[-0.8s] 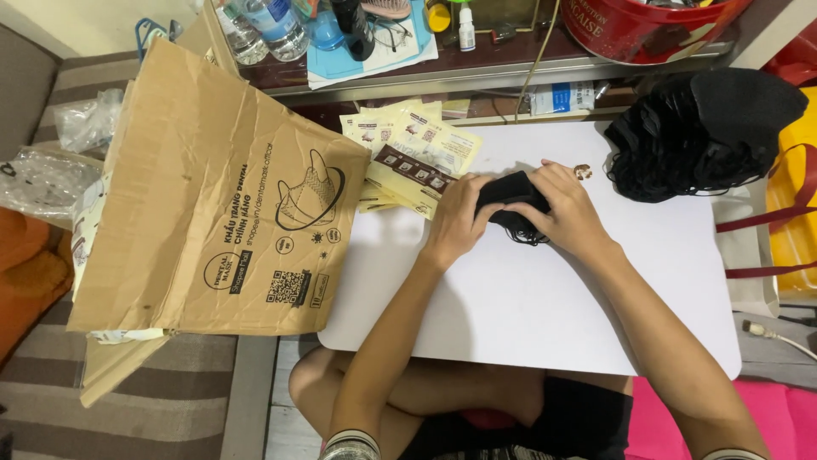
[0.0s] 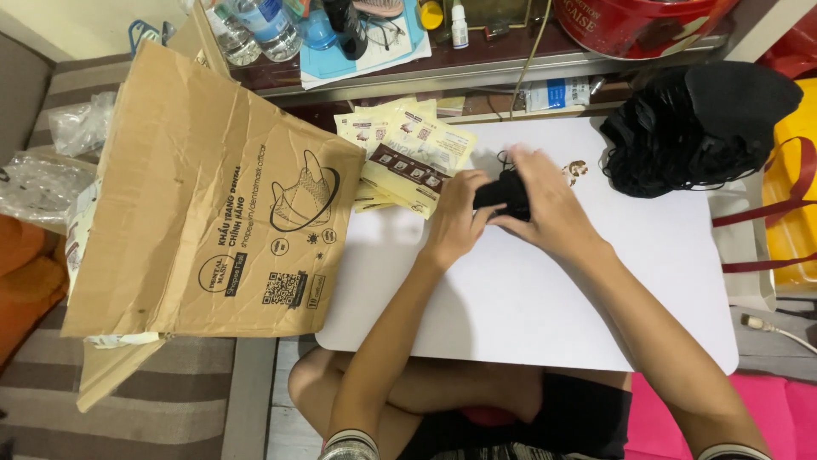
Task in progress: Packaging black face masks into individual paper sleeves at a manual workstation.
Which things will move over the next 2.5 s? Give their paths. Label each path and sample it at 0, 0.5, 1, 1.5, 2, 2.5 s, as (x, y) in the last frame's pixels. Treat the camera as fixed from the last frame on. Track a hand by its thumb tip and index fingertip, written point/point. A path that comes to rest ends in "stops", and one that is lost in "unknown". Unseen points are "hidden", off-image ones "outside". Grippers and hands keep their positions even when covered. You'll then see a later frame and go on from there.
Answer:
small stack of black face masks: (506, 194) (508, 192) (507, 193) (502, 177) (506, 195) (504, 199)
left hand: (501, 201)/(491, 180) (507, 204)/(494, 176) (505, 203)/(495, 176) (492, 181)/(463, 151) (502, 202)/(494, 185) (503, 208)/(501, 158)
right hand: (490, 221)/(511, 148) (502, 215)/(512, 176) (500, 218)/(505, 162) (519, 184)/(550, 126) (514, 207)/(512, 189) (507, 213)/(509, 196)

